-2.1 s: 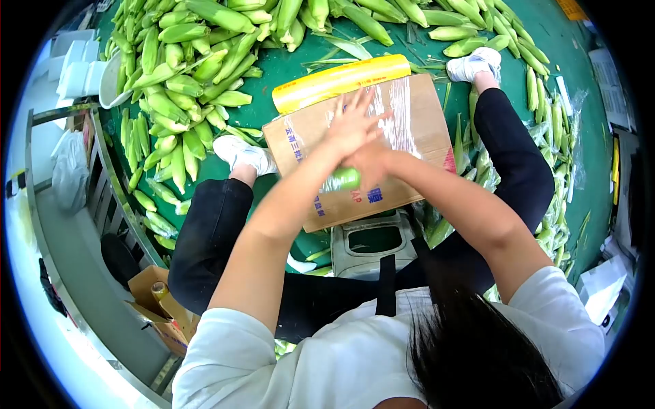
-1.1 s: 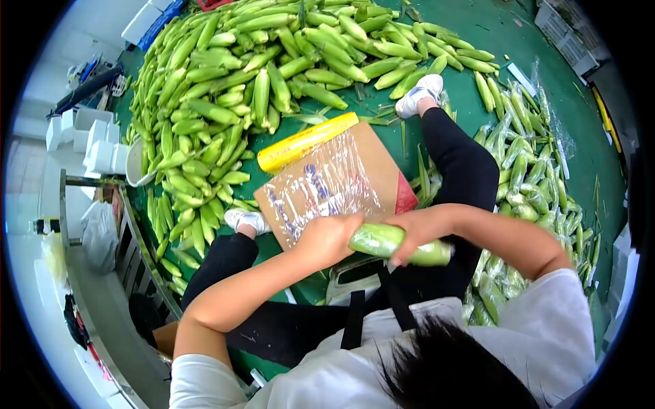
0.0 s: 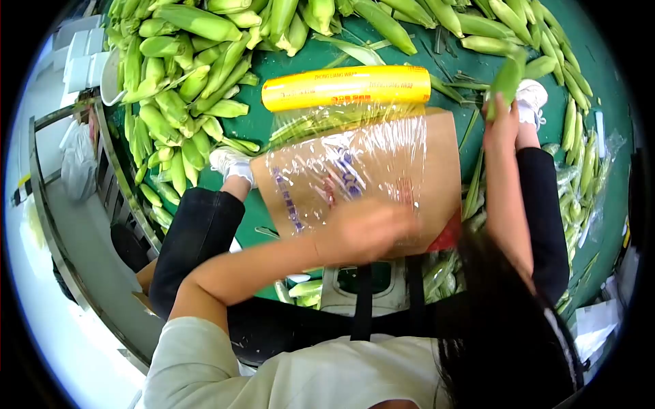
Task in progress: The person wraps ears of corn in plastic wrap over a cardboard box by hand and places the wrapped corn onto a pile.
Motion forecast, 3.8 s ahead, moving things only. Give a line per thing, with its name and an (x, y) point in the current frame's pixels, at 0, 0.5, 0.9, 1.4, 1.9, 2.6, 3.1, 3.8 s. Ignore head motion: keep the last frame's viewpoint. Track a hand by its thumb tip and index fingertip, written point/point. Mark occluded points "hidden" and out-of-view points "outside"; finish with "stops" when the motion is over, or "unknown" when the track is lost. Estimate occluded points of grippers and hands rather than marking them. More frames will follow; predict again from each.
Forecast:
green ear of corn: (506, 84) (358, 215) (334, 217) (346, 250) (348, 180) (382, 349) (459, 350) hidden
left hand: (390, 233)/(415, 223) (333, 227)/(338, 202) (324, 252)/(335, 240) (300, 235)/(299, 231) (296, 100)/(290, 77) (391, 242)/(406, 219) (407, 331)/(438, 305) (416, 269)/(437, 257)
right hand: (496, 93)/(502, 87) (403, 232)/(420, 229) (354, 226)/(355, 217) (382, 253)/(361, 239) (334, 195)/(328, 164) (362, 359)/(363, 331) (431, 371)/(423, 335) (548, 85)/(559, 88)

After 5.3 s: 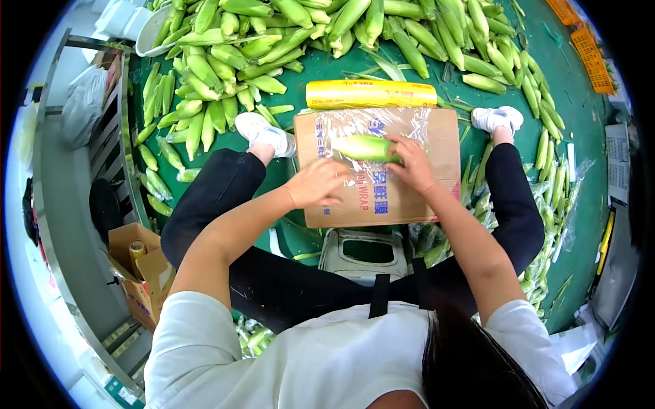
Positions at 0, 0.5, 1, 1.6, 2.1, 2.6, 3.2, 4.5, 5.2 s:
green ear of corn: (368, 148) (379, 176) (379, 115) (387, 269) (489, 282) (521, 275) hidden hidden hidden
green ear of corn: hidden hidden hidden hidden hidden hidden (562, 121) (549, 118) (527, 84)
green ear of corn: hidden hidden hidden hidden hidden hidden (566, 112) (551, 109) (540, 89)
green ear of corn: hidden hidden hidden hidden hidden (488, 85) (488, 85) (495, 100) (502, 94)
left hand: (339, 196)/(354, 179) (353, 180)/(352, 176) (350, 69)/(351, 59) (396, 172)/(410, 153) (391, 265)/(399, 260) (489, 291)/(527, 255) (463, 120)/(475, 117) (511, 107)/(523, 107) (517, 107)/(518, 102)
right hand: (387, 166)/(386, 148) (400, 190)/(386, 172) (366, 124)/(372, 105) (388, 286)/(376, 273) (520, 282)/(480, 291) (536, 291)/(553, 263) (544, 243)/(557, 231) (559, 114)/(561, 119) (515, 109)/(514, 111)

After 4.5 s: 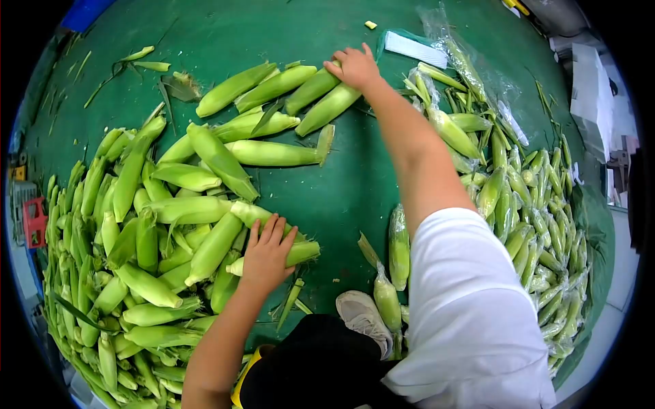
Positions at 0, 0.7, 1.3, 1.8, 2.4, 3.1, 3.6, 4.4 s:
green ear of corn: (466, 67) (466, 67) (466, 67) (466, 67) (466, 69) (253, 245) (233, 329) (245, 362)
green ear of corn: (330, 107) (249, 174) hidden hidden hidden hidden hidden hidden
green ear of corn: (312, 90) (264, 129) hidden hidden hidden hidden hidden hidden
green ear of corn: (274, 87) (274, 87) (307, 150) (321, 224) stops
green ear of corn: (233, 89) (233, 89) (239, 135) (263, 191) stops
green ear of corn: (276, 258) (268, 228) (276, 248) hidden hidden hidden hidden hidden
plastic-wrapped ear of corn: (452, 133) (452, 133) (452, 133) (452, 133) (452, 133) (452, 133) (459, 145) hidden
left hand: (293, 265)/(295, 230) (293, 253)/(285, 232) (295, 283)/(286, 259) (300, 305)/(307, 295) (167, 261)/(177, 247) (252, 276)/(234, 240) (254, 348)/(236, 336) (260, 378)/(237, 365)
right hand: (326, 65)/(337, 56) (297, 255)/(300, 251) (245, 153)/(256, 129) (468, 83)/(474, 69) (472, 86)/(482, 90) (382, 130)/(390, 80) (425, 151)/(426, 142) (378, 171)/(382, 159)

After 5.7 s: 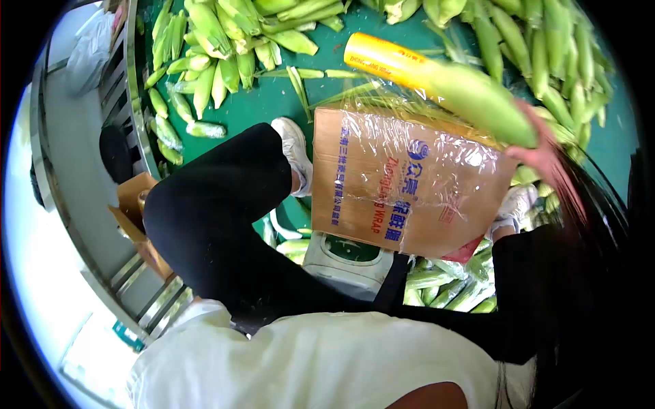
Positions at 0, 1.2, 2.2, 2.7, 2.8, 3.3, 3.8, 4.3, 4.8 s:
green ear of corn: (481, 102) (400, 171) (393, 184) (403, 191) (398, 203) (367, 307) (434, 343) (513, 351) hidden
left hand: (177, 170)/(169, 162) (381, 188)/(412, 189) (391, 147)/(400, 134) (447, 166)/(465, 153) (447, 178)/(465, 163) (431, 212)/(455, 197) (389, 293)/(402, 290) (462, 344)/(493, 310) (406, 277)/(422, 280)
right hand: (509, 152)/(514, 103) (431, 179)/(436, 168) (432, 171)/(455, 148) (405, 208)/(407, 175) (400, 221)/(398, 188) (361, 325)/(356, 298) (440, 344)/(424, 325) (498, 365)/(520, 363) (553, 183)/(561, 189)

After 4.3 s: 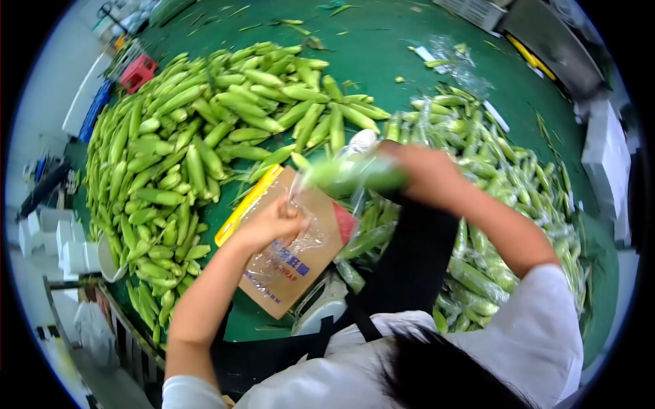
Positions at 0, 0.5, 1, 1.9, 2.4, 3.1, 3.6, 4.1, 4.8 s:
green ear of corn: (337, 128) (337, 128) (241, 234) (254, 253) (269, 264) (267, 257) (323, 289) (351, 250) (416, 118)
left hand: (305, 230)/(302, 202) (339, 275)/(351, 262) (260, 285)/(243, 286) (269, 270)/(260, 253) (258, 274)/(257, 270) (269, 222)/(266, 207) (294, 250)/(287, 230) (313, 285)/(316, 267) (325, 261)/(321, 239)
right hand: (408, 185)/(392, 156) (342, 128)/(356, 117) (262, 222)/(242, 216) (270, 247)/(267, 240) (283, 260)/(269, 254) (277, 266)/(269, 257) (330, 310)/(322, 303) (333, 257)/(335, 260) (418, 129)/(412, 116)

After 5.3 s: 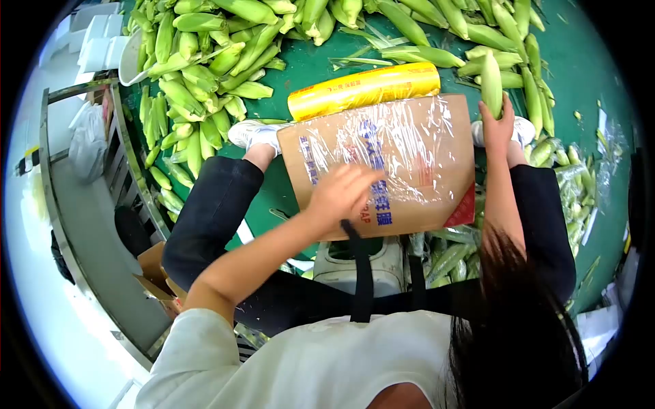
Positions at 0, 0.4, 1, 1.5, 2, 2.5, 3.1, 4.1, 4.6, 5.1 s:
pale green ear of corn: (491, 87) (393, 157) (361, 171) (361, 182) (371, 174) (411, 288) (532, 200) hidden hidden hidden
green ear of corn: (532, 100) (532, 100) (532, 100) (532, 100) (532, 100) (532, 100) (532, 100) (426, 126) (377, 134) (359, 135)
left hand: (369, 195)/(384, 176) (364, 170)/(376, 141) (328, 226)/(335, 210) (361, 162)/(362, 146) (408, 142)/(418, 129) (412, 200)/(427, 175) (464, 214)/(474, 188) (421, 166)/(448, 136) (345, 166)/(356, 138) (320, 191)/(321, 179)
right hand: (474, 107)/(492, 92) (445, 189)/(462, 187) (380, 183)/(368, 159) (369, 159)/(374, 137) (369, 190)/(356, 163) (410, 303)/(400, 271) (550, 221)/(556, 195) (470, 143)/(479, 106) (444, 164)/(443, 166) (381, 165)/(362, 140)

